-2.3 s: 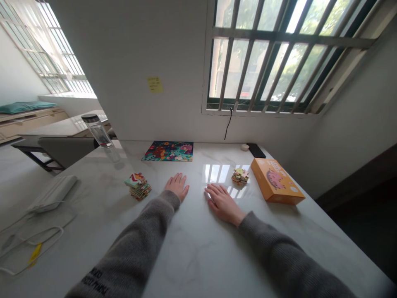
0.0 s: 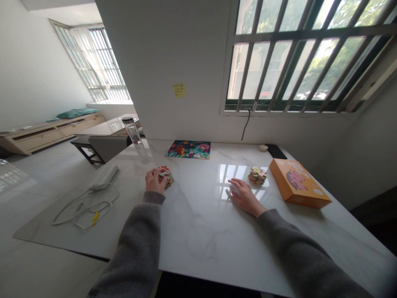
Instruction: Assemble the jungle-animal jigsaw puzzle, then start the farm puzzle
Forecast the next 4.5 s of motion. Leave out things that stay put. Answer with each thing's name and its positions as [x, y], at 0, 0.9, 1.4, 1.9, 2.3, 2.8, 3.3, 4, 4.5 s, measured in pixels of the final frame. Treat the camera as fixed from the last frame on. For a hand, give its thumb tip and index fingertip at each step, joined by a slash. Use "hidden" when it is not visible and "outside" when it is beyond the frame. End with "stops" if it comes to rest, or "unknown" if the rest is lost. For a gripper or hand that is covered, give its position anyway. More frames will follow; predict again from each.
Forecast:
small stack of jigsaw pieces: [166, 175] [166, 175] [173, 176] [174, 177] [175, 175] [176, 174] [179, 173] [196, 181] [198, 186]
red-and-white jigsaw piece: [165, 171] [165, 171] [174, 172] [174, 174] [175, 172] [176, 171] [179, 169] [197, 177] [199, 181]
right hand: [233, 191]/[228, 182] [176, 174]/[174, 168] [176, 172]/[173, 167] [174, 181]/[169, 170] [175, 182]/[170, 167] [176, 182]/[171, 165] [180, 178]/[177, 164] [199, 187]/[194, 172] [199, 189]/[195, 171]

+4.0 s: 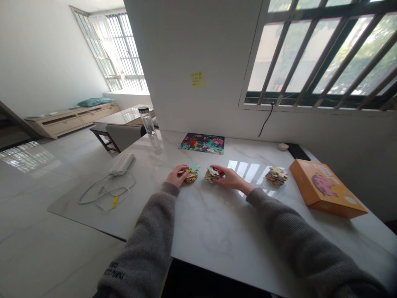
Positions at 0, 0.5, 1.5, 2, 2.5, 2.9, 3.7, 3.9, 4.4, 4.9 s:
small stack of jigsaw pieces: [212, 175] [214, 181] [214, 181] [214, 181] [214, 181] [214, 181] [214, 181] [215, 179] [216, 181] [216, 183]
mint-green jigsaw piece: hidden hidden [193, 165] [216, 170] [213, 176] [215, 176] [215, 176] [215, 174] [217, 179] [217, 181]
left hand: [189, 172]/[189, 169] [190, 172]/[189, 168] [189, 172]/[187, 165] [187, 171]/[188, 170] [193, 181]/[194, 168] [196, 182]/[201, 171] [211, 175]/[208, 165] [212, 178]/[211, 171] [217, 186]/[214, 174] [216, 187]/[214, 176]
right hand: [214, 182]/[210, 166] [215, 184]/[211, 165] [196, 169]/[192, 164] [218, 173]/[212, 167] [226, 180]/[211, 173] [229, 182]/[218, 165] [223, 176]/[221, 164] [219, 179]/[217, 167] [216, 187]/[215, 169] [219, 188]/[217, 174]

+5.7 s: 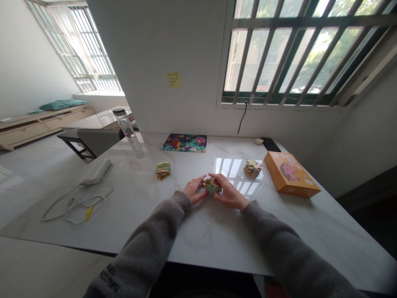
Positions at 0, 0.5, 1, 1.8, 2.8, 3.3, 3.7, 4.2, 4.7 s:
small stack of jigsaw pieces: [211, 185] [211, 187] [211, 189] [209, 187] [204, 188] [209, 187] [215, 185] [244, 182] [246, 184]
mint-green jigsaw piece: [212, 189] [212, 193] [212, 196] [214, 196] [226, 179] [227, 182] stops
left hand: [207, 193]/[207, 177] [207, 197]/[207, 177] [208, 199]/[208, 178] [209, 196]/[209, 180] [206, 192]/[203, 179] [208, 193]/[208, 180] [209, 189]/[202, 186] [206, 185]/[204, 183] [206, 190]/[207, 185]
right hand: [216, 193]/[208, 175] [214, 197]/[212, 172] [217, 199]/[212, 175] [218, 194]/[220, 192] [224, 178]/[221, 175] [214, 193]/[210, 179] [216, 189]/[214, 175] [247, 180]/[242, 173] [251, 178]/[249, 175]

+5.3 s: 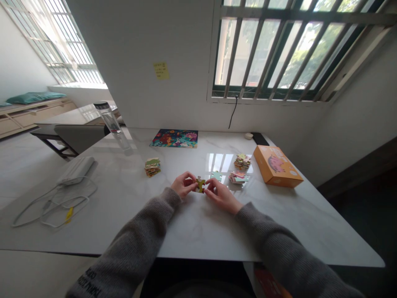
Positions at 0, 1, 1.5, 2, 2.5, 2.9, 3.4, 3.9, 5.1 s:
yellow-green jigsaw piece: [200, 185] [207, 195] [206, 195] [206, 195] [206, 195] [206, 195] [206, 194] [209, 192] [212, 199]
red-and-white jigsaw piece: [239, 176] [239, 176] [238, 177] [238, 177] [212, 178] [194, 180] [189, 186] [193, 192] [196, 191]
left hand: [201, 185]/[195, 181] [202, 200]/[204, 189] [199, 194]/[202, 186] [198, 193]/[201, 186] [202, 180]/[199, 177] [195, 178]/[196, 176] [190, 186]/[193, 178] [188, 193]/[190, 184] [196, 195]/[198, 189]
right hand: [205, 190]/[204, 188] [240, 173]/[234, 171] [243, 180]/[239, 177] [243, 181]/[241, 179] [216, 185]/[217, 179] [209, 190]/[206, 184] [208, 199]/[204, 189] [210, 197]/[206, 186] [228, 178]/[225, 178]

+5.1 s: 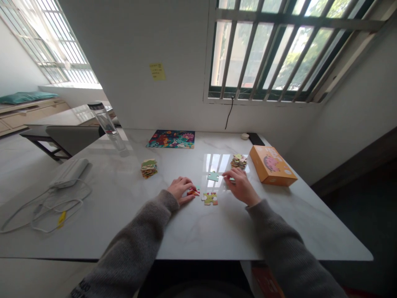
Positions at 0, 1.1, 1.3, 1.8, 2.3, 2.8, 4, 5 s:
mint jigsaw piece with yellow and red edges: [231, 176] [225, 174] [206, 184] [204, 192] [205, 184] [205, 185] [199, 184] [200, 183]
left hand: [194, 196]/[195, 190] [192, 183]/[193, 181] [200, 185]/[199, 186] [202, 188]/[201, 188] [203, 194]/[203, 178] [200, 193]/[205, 179] [187, 188]/[194, 185] [193, 191]/[199, 186]
right hand: [225, 179]/[222, 179] [224, 179]/[226, 170] [208, 192]/[207, 181] [207, 192]/[209, 192] [206, 187]/[207, 190] [210, 192]/[209, 177] [208, 188]/[202, 184] [211, 188]/[203, 182]

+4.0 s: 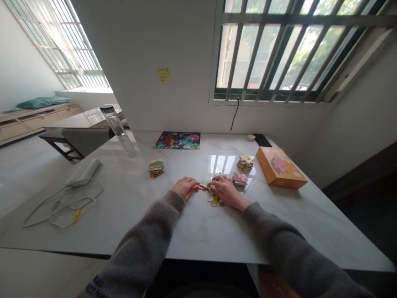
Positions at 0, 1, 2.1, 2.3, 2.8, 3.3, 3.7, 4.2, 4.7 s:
pink jigsaw piece: [241, 177] [241, 177] [241, 177] [240, 177] [241, 178] [239, 177] [214, 192] [199, 201] [197, 208]
left hand: [193, 189]/[200, 186] [199, 191]/[205, 187] [193, 186]/[201, 185] [193, 186]/[201, 185] [194, 187]/[201, 185] [199, 189]/[205, 183] [209, 197]/[211, 189] [192, 205]/[195, 199] [189, 213]/[194, 208]
right hand: [214, 189]/[208, 185] [217, 189]/[209, 183] [226, 186]/[222, 180] [237, 179]/[234, 176] [242, 182]/[241, 181] [239, 183]/[238, 180] [216, 197]/[215, 194] [216, 208]/[214, 196] [221, 196]/[218, 193]

